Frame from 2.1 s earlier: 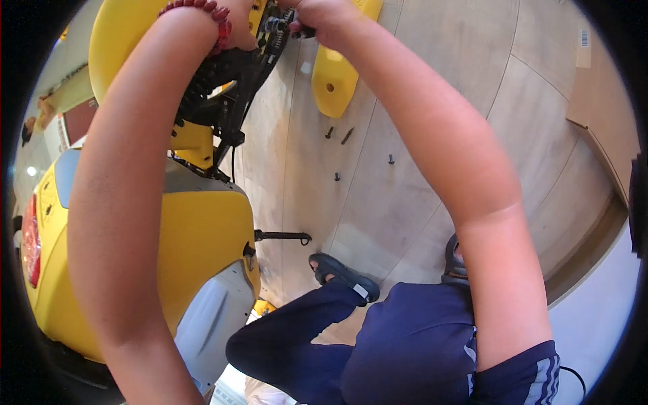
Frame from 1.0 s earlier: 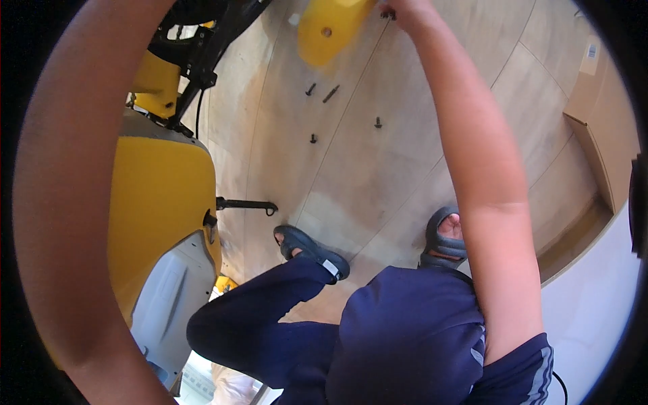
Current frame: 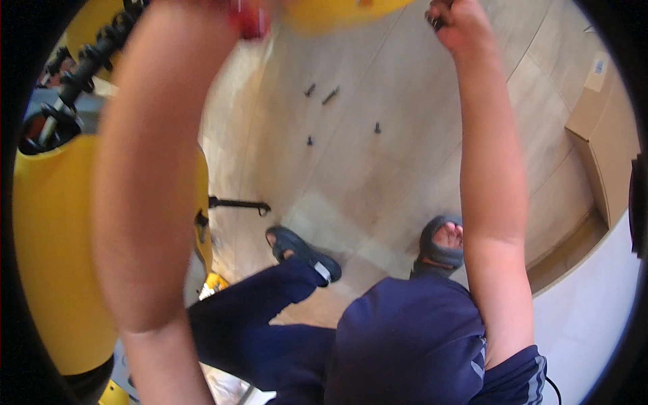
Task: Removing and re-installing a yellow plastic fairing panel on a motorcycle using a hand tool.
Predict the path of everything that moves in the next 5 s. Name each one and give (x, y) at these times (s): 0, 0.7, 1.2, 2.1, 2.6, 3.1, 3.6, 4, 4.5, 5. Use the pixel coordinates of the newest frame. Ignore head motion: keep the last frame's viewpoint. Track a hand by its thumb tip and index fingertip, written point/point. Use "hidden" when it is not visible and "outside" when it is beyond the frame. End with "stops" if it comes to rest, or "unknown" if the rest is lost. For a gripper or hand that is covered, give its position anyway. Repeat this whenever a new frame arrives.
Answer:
yellow plastic fairing panel: (349, 8) outside outside outside outside outside outside outside outside outside
black-handled screwdriver: (436, 17) outside outside outside outside outside outside outside outside outside
left hand: outside (220, 70)/(207, 35) (195, 79)/(179, 51) (208, 105)/(186, 69) (233, 24)/(203, 7) (234, 13)/(217, 20) (232, 11)/(216, 20) (236, 17)/(217, 22) (233, 20)/(211, 23) (231, 40)/(202, 22)

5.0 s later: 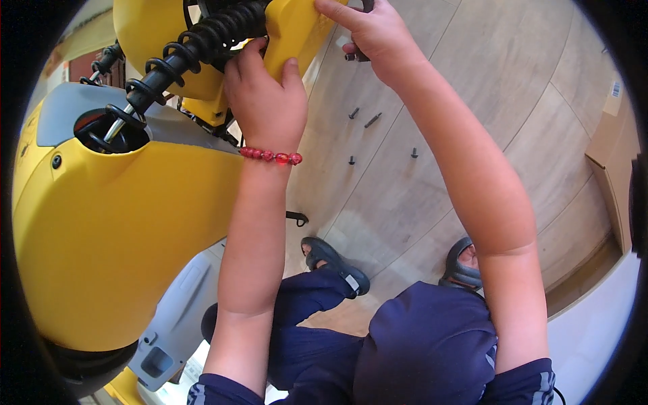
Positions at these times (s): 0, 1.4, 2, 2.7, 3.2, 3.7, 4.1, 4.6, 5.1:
yellow plastic fairing panel: (299, 25) (296, 23) (305, 22) (305, 33) (305, 51) (301, 63) (311, 47) (310, 14) (305, 12)
black-handled screwdriver: (367, 8) (359, 12) (362, 5) (401, 61) (388, 99) (398, 87) (341, 118) (372, 81) outside
black bolt: (353, 113) (353, 113) (353, 113) (353, 113) (353, 113) (353, 113) (357, 86) (362, 37) outside
left hand: (288, 63)/(262, 43) (287, 45)/(262, 35) (290, 35)/(273, 38) (287, 29)/(268, 35) (282, 29)/(273, 31) (284, 29)/(274, 28) (290, 33)/(274, 30) (283, 41)/(265, 41) (273, 46)/(261, 42)
right hand: outside outside/(322, 8) outside/(317, 5) (390, 68)/(393, 65) (396, 104)/(393, 101) (397, 93)/(398, 92) (357, 117)/(355, 117) (376, 87)/(375, 86) outside

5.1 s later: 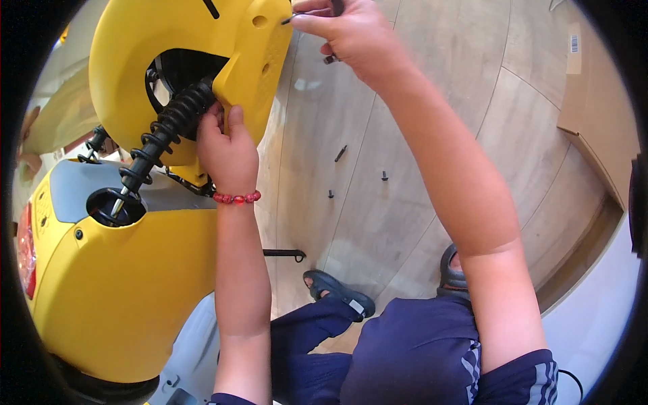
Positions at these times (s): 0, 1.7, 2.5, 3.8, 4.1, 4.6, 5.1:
yellow plastic fairing panel: (255, 69) (263, 82) (248, 88) (277, 81) (285, 71) (298, 56) (294, 56)
black-handled screwdriver: (336, 10) (284, 9) (289, 12) (304, 14) (314, 12) (320, 7) (327, 13)
left hand: (234, 107)/(224, 104) (234, 98)/(232, 99) (196, 14)/outside (203, 10)/outside (275, 64)/(273, 53) (309, 101)/(289, 93) (307, 98)/(291, 90)
right hand: (298, 18)/(300, 18) (280, 19)/(284, 10) (269, 17)/(276, 10) (279, 16)/(289, 15) (284, 13)/(291, 16) (294, 14)/(299, 18) (297, 16)/(301, 20)

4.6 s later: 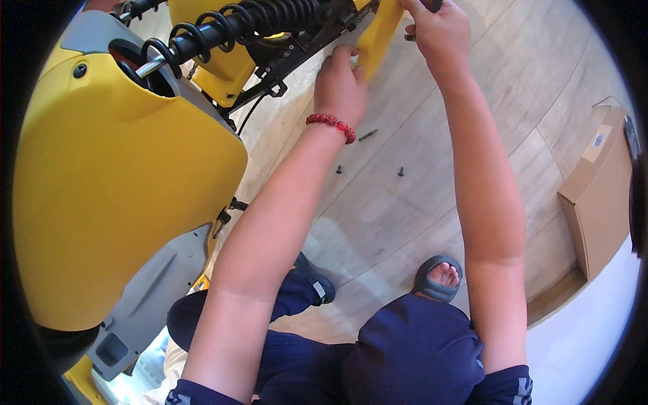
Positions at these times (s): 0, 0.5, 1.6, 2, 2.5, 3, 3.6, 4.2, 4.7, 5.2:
yellow plastic fairing panel: (382, 30) (377, 28) (379, 66) (384, 74) (382, 75) (381, 81) (386, 56) (363, 72) (352, 57) (346, 57)
black-handled screwdriver: (431, 5) (433, 12) (481, 57) (482, 61) (482, 59) (476, 55) (461, 32) (388, 32) (388, 20) (379, 17)
black bolt: hidden hidden (437, 45) (439, 47) (424, 34) (420, 36) (411, 13) outside outside hidden
left hand: (365, 74)/(348, 58) (362, 70)/(349, 56) (361, 121)/(359, 100) (364, 131)/(363, 108) (367, 134)/(363, 116) (368, 130)/(365, 119) (355, 112)/(351, 90) outside outside outside
right hand: outside/(407, 1) outside/(406, 4) (445, 42)/(440, 41) (449, 45)/(446, 45) (444, 43)/(440, 45) (438, 43)/(437, 42) (421, 18)/(423, 23) outside/(405, 5) outside outside

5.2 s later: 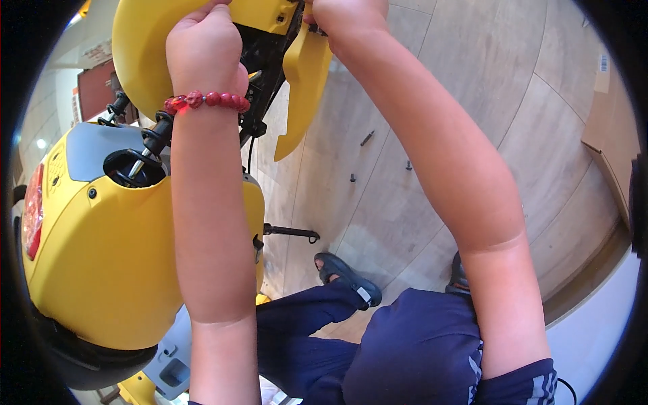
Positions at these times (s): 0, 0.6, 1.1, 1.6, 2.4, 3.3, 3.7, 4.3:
yellow plastic fairing panel: (304, 79) (295, 79) (298, 69) (295, 71) (282, 82) (279, 75) stops
black-handled screwdriver: (317, 28) (312, 28) (307, 28) (311, 30) (334, 23) (335, 34) (352, 6) (357, 6)
left hand: outside outside (221, 2)/outside (237, 6)/outside (244, 139)/(267, 101) (237, 128)/(271, 102) stops
right hand: outside outside/(318, 0) outside outside/(304, 1) outside outside outside outside

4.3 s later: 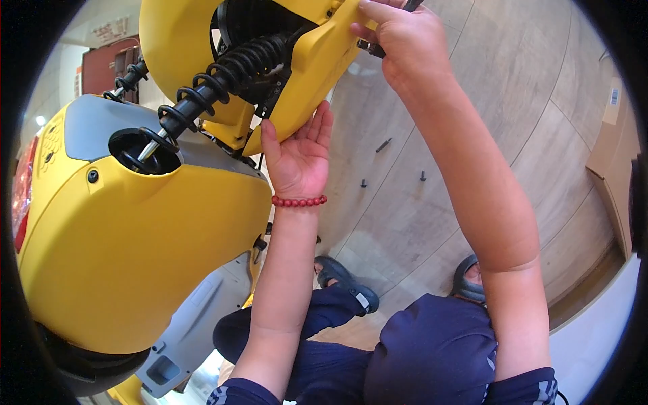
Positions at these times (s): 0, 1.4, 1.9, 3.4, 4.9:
yellow plastic fairing panel: (312, 69) (311, 66) (316, 69) (319, 69) (343, 39)
black-handled screwdriver: (403, 14) (392, 18) (400, 25) (397, 20) (383, 14)
left hand: (260, 120)/(293, 98) (249, 123)/(286, 100) (257, 129)/(290, 105) (281, 122)/(313, 121) (328, 48)/(332, 11)
right hand: outside (367, 2)/outside (366, 22)/(368, 2) (366, 26)/(368, 2) (356, 19)/(356, 2)

